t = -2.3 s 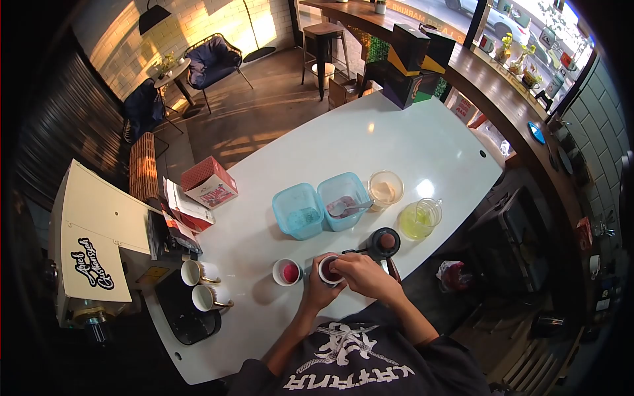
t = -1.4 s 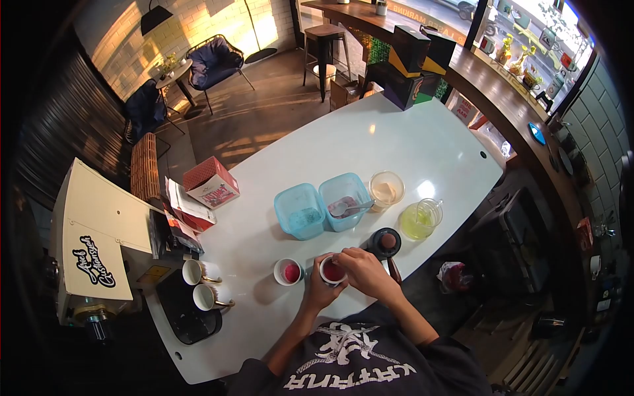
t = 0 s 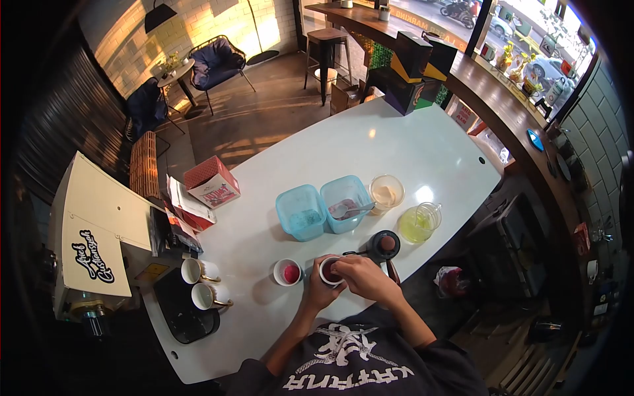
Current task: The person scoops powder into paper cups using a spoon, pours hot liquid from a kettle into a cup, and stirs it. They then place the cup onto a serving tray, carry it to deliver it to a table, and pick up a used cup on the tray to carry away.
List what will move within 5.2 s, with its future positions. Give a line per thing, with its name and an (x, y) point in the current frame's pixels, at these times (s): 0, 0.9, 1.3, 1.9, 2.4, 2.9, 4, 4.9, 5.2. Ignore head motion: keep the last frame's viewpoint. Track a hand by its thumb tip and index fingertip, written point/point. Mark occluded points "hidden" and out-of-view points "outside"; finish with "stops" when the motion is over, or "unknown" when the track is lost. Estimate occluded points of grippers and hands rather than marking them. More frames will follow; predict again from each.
right hand: (345, 278)/(337, 271) (346, 269)/(338, 260) (339, 281)/(335, 271) (343, 273)/(333, 262) (343, 275)/(334, 265) (344, 271)/(338, 262) (340, 266)/(334, 261) stops

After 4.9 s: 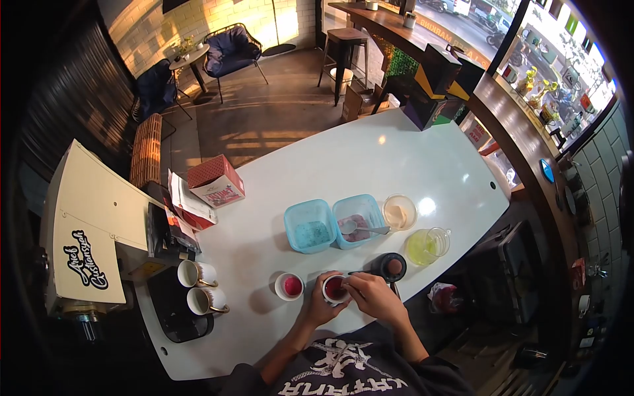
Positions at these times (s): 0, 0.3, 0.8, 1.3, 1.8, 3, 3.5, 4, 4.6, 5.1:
right hand: (348, 289)/(346, 285) (345, 287)/(342, 282) (353, 292)/(349, 285) (355, 298)/(347, 289) (351, 303)/(344, 295) (346, 303)/(342, 293) (349, 297)/(345, 289) (352, 297)/(345, 289) (345, 293)/(338, 288) (347, 289)/(340, 281)

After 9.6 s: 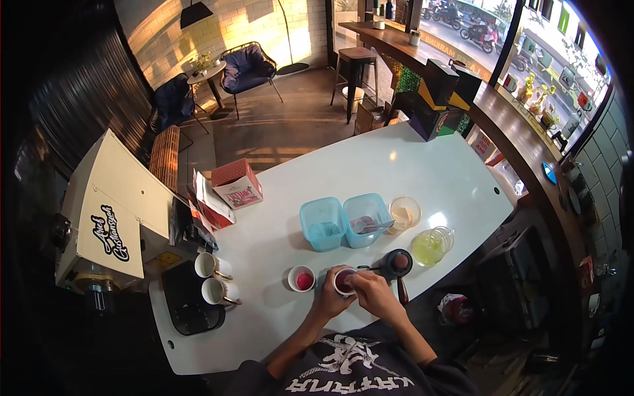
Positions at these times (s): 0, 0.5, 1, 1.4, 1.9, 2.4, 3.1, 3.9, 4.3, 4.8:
right hand: (354, 289)/(350, 281) (357, 282)/(354, 274) (357, 275)/(355, 270) (348, 280)/(347, 276) (350, 284)/(348, 279) (355, 281)/(351, 276) stops

